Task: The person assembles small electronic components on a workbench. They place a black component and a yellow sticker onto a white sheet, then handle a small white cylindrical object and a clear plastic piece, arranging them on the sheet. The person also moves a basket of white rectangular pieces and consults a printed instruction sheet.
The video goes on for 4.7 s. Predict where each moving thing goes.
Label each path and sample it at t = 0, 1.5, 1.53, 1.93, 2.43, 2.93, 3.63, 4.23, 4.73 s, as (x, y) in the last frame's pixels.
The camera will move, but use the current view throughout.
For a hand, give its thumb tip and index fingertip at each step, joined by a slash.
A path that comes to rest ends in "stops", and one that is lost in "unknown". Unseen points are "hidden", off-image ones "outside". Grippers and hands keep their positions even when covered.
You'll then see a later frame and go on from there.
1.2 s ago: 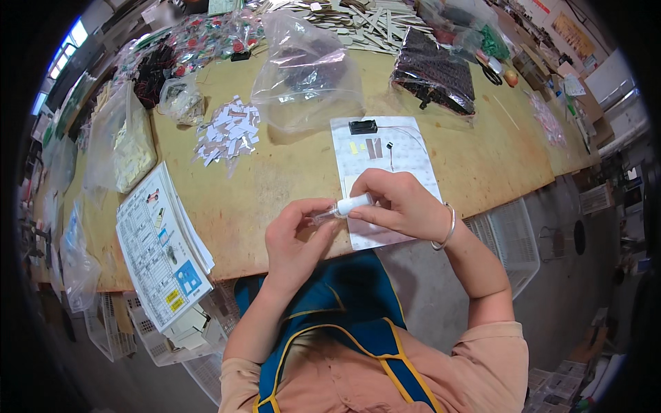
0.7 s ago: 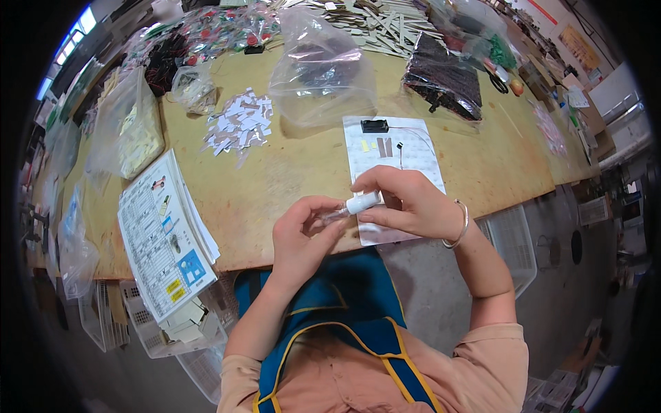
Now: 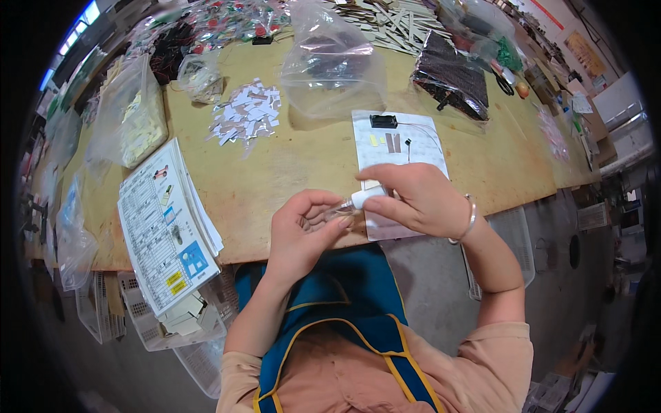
small clear bottle with white cap: (355, 202) (354, 202) (355, 203) (357, 202) (446, 139) (437, 144) (445, 157) (434, 137) (429, 135)
left hand: (346, 222)/(338, 200) (344, 221)/(338, 200) (344, 220)/(338, 200) (344, 220)/(338, 194) (301, 207)/(296, 188) (294, 208)/(292, 192) (294, 208)/(292, 195) stops
right hand: (372, 202)/(368, 183) (361, 207)/(359, 188) (363, 206)/(361, 190) (366, 202)/(359, 185) (447, 138)/(450, 132) (441, 148)/(444, 139) (454, 157)/(455, 148) (442, 136)/(441, 127) (440, 140)/(438, 117)

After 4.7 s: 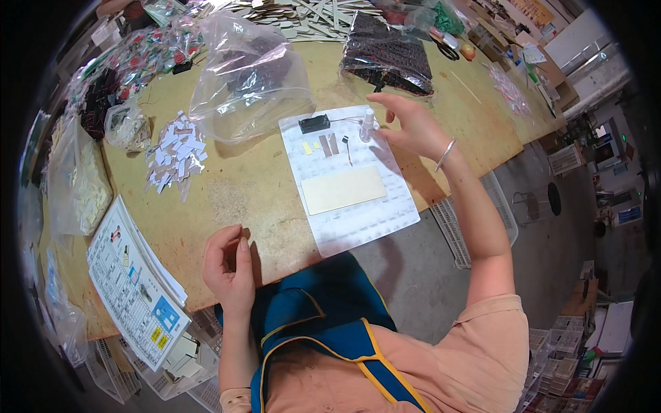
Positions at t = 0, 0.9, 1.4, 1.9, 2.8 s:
left hand: (242, 243)/(238, 230) (243, 243)/(238, 230) (243, 242)/(238, 230) (255, 256)/(251, 246) (93, 295)/(91, 299)
right hand: (381, 129)/(374, 104) (385, 125)/(384, 113) (379, 124)/(374, 103) (412, 151)/(413, 127) (252, 248)/(248, 242)

